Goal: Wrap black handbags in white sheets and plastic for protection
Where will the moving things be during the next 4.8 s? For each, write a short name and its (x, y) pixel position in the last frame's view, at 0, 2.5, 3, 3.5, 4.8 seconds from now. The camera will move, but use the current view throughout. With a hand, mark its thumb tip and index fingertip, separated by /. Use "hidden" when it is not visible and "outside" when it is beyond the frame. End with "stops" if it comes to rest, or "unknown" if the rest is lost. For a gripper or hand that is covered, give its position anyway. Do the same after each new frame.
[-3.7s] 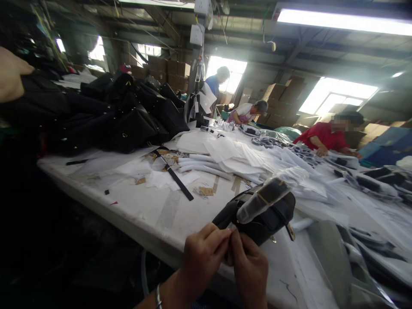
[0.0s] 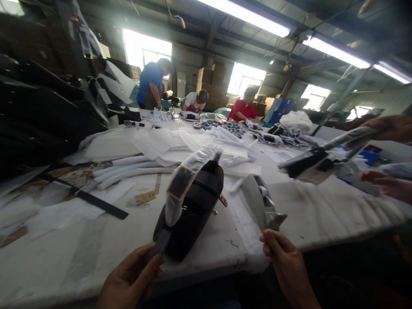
black handbag with wrapped handle: (192, 209) (193, 204) (192, 204) (198, 211) (197, 202)
right hand: (266, 234)/(265, 235) (184, 251)/(178, 249) (211, 151)/(205, 143) (204, 102)/(205, 102) unknown

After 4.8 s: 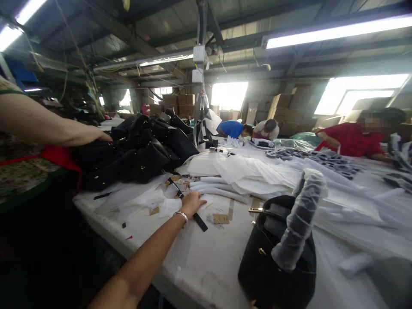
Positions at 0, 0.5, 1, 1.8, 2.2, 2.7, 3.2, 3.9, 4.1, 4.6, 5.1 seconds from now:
black handbag with wrapped handle: (280, 253) (280, 253) (277, 253) (283, 251) (284, 251) (281, 251) (280, 251) (279, 243) (278, 243) (277, 244) (275, 245)
clear plastic strap sleeve: hidden (198, 198) outside outside outside outside outside (259, 301) (258, 296) (263, 286) (259, 294)
left hand: (205, 196)/(202, 193) (202, 186)/(200, 182) outside/(237, 292) outside outside outside (261, 289)/(264, 293) (265, 280)/(265, 274) (261, 282)/(261, 285) (260, 294)/(269, 290) outside

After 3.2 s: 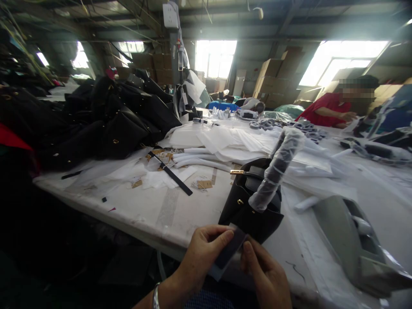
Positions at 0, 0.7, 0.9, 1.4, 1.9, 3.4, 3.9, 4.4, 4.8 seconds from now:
clear plastic strap sleeve: (227, 251) (233, 238) (233, 235) (237, 228) (233, 234) hidden (235, 232) (232, 235) (237, 238)
left hand: (234, 230)/(237, 233) (238, 224)/(239, 220) (236, 225)/(235, 228) (233, 234)/(241, 230) (231, 257)/(242, 249) unknown
right hand: (245, 242)/(240, 235) (242, 225)/(242, 242) (241, 222)/(240, 238) (242, 219)/(240, 240) (238, 223)/(240, 248) outside (299, 271)/(291, 276) (238, 226)/(240, 242) (247, 245)/(240, 240)

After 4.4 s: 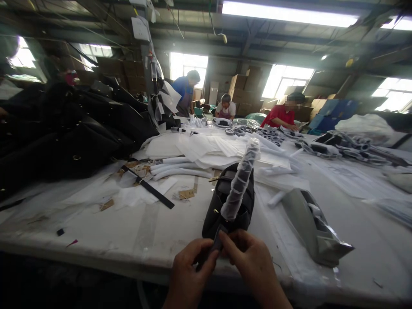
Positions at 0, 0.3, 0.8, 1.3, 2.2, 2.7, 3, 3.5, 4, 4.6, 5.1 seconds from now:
black handbag with wrapped handle: (230, 204) (231, 204) (231, 204) (232, 205) (231, 210) (231, 210) (249, 214) (283, 222) (232, 233) (226, 222) (222, 227)
clear plastic strap sleeve: (216, 243) (220, 245) (220, 251) (222, 251) (223, 245) (246, 245) (260, 245) (286, 246) stops
left hand: (217, 252)/(217, 249) (219, 253)/(220, 253) (223, 256)/(220, 264) (226, 256)/(223, 269) (225, 253)/(222, 266) (207, 177)/(217, 171) (243, 181)/(265, 180) (253, 179)/(259, 178) (229, 199)/(228, 198) (219, 252)/(231, 226) (206, 248)/(223, 243)
right hand: (220, 233)/(224, 249) (229, 250)/(224, 246) (222, 243)/(222, 243) (221, 245)/(212, 243) (251, 232)/(248, 232) (247, 215)/(243, 213) unknown

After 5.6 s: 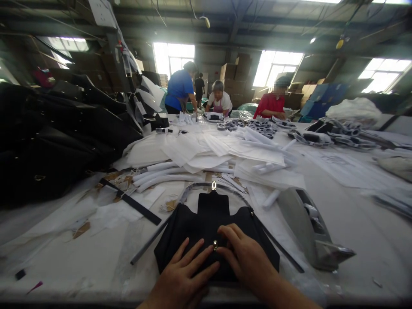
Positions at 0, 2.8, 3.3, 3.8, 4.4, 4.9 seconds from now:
white foam sheet: hidden (190, 149) (206, 236) (212, 239) (197, 246) (205, 242)
right hand: (224, 247)/(218, 238) (190, 146)/(187, 145) (251, 238)/(244, 251) (218, 238)/(228, 226) (245, 274)/(215, 256) (216, 251)/(221, 235)

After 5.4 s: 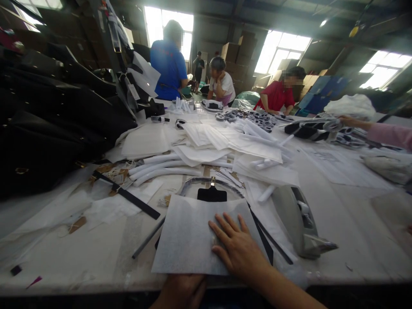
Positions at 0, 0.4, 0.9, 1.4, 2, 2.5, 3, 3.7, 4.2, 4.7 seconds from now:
white foam sheet: (203, 235) (207, 232) (210, 234) (212, 230) (215, 231) (215, 231) (215, 232) (214, 226) (213, 214) (213, 214)
left hand: (200, 279)/(211, 269) (197, 276)/(211, 265) (197, 277)/(213, 263) (217, 246)/(221, 241) (211, 249)/(214, 241) (210, 250)/(215, 243) (213, 249)/(215, 244) (205, 238)/(207, 233) (205, 213)/(202, 207) (203, 202)/(201, 209)
right hand: (213, 249)/(209, 224) (216, 243)/(213, 220) (216, 245)/(212, 223) (218, 246)/(213, 224) (223, 248)/(215, 240) (224, 247)/(213, 243) (225, 248)/(216, 239) (225, 244)/(217, 234) (227, 220)/(224, 212) (228, 203)/(223, 202)

